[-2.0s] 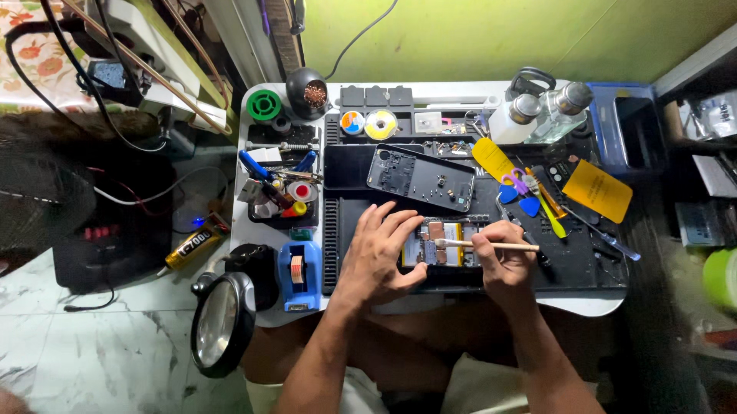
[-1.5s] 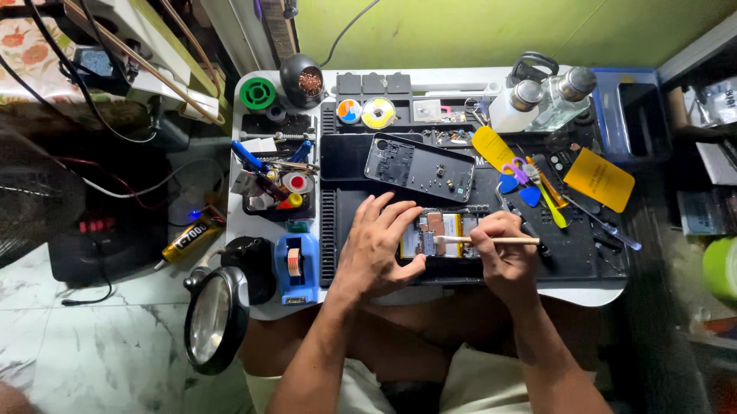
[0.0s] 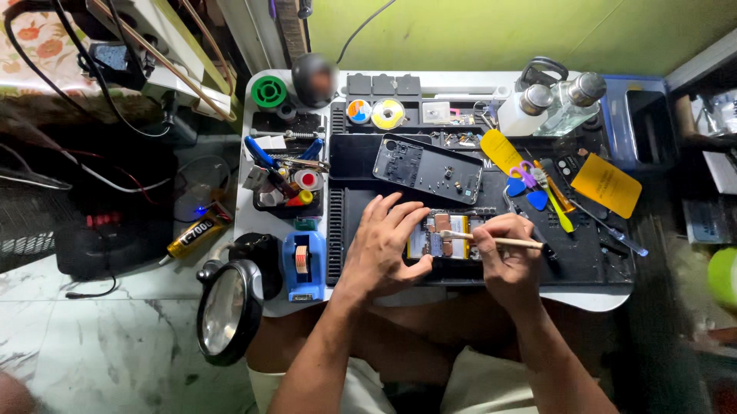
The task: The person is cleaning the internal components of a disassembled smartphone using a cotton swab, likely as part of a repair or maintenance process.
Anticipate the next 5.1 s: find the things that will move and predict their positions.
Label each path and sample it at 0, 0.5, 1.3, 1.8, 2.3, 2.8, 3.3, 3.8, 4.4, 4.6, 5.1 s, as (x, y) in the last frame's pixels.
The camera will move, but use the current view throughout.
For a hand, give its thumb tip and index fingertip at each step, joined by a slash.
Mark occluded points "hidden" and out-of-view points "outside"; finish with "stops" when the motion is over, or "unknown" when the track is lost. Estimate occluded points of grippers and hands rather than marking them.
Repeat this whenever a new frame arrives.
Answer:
small wooden-handled brush: (492, 239) (490, 236) (487, 238) (492, 233) (485, 226) (497, 222) (490, 220) (490, 218) (486, 214) stops
right hand: (473, 231)/(477, 240) (467, 229)/(473, 236) (472, 230)/(478, 236) (473, 224)/(478, 230) (471, 221)/(475, 228) (477, 216)/(481, 224) (477, 213)/(482, 219) (480, 210)/(483, 218) (467, 208)/(476, 215) stops

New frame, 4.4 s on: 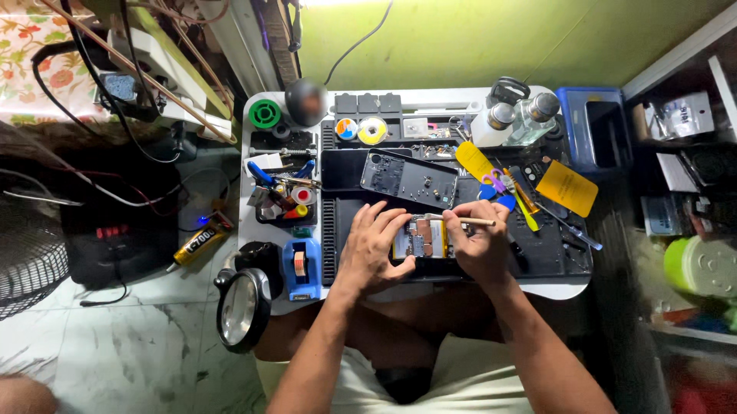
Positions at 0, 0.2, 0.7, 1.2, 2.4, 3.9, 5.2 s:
small wooden-handled brush: (459, 219) (456, 218) (459, 217) (486, 219) (475, 240) stops
left hand: (413, 261)/(410, 216) (412, 262)/(410, 217) (412, 262)/(410, 218) (413, 260)/(410, 215) (399, 227)/(389, 248) (411, 240)/(415, 237) (406, 254)/(401, 226)
right hand: (443, 213)/(451, 220) (440, 212)/(449, 218) (444, 210)/(451, 219) (475, 209)/(476, 217) (461, 236)/(462, 232) stops

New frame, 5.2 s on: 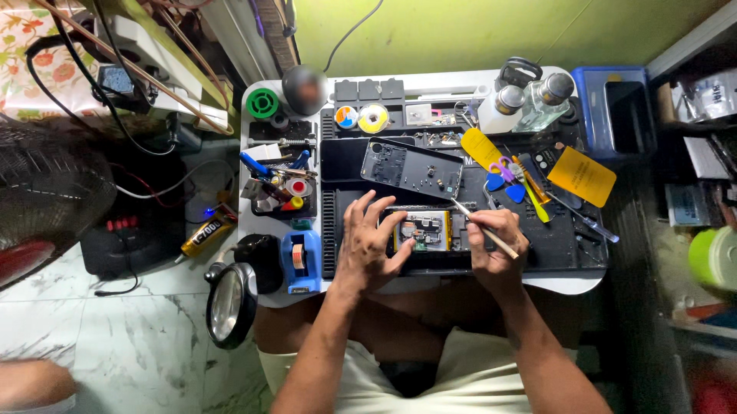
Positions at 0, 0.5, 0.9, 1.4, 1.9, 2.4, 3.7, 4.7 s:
small wooden-handled brush: (484, 228) (484, 228) (484, 227) (485, 225) (490, 228) (490, 227) (467, 238) (480, 236)
right hand: (470, 223)/(471, 219) (470, 222)/(471, 220) (470, 223)/(471, 220) (471, 223)/(473, 220) (477, 223)/(478, 220) (479, 222)/(479, 219) (459, 236)/(461, 236) (467, 231)/(467, 235)

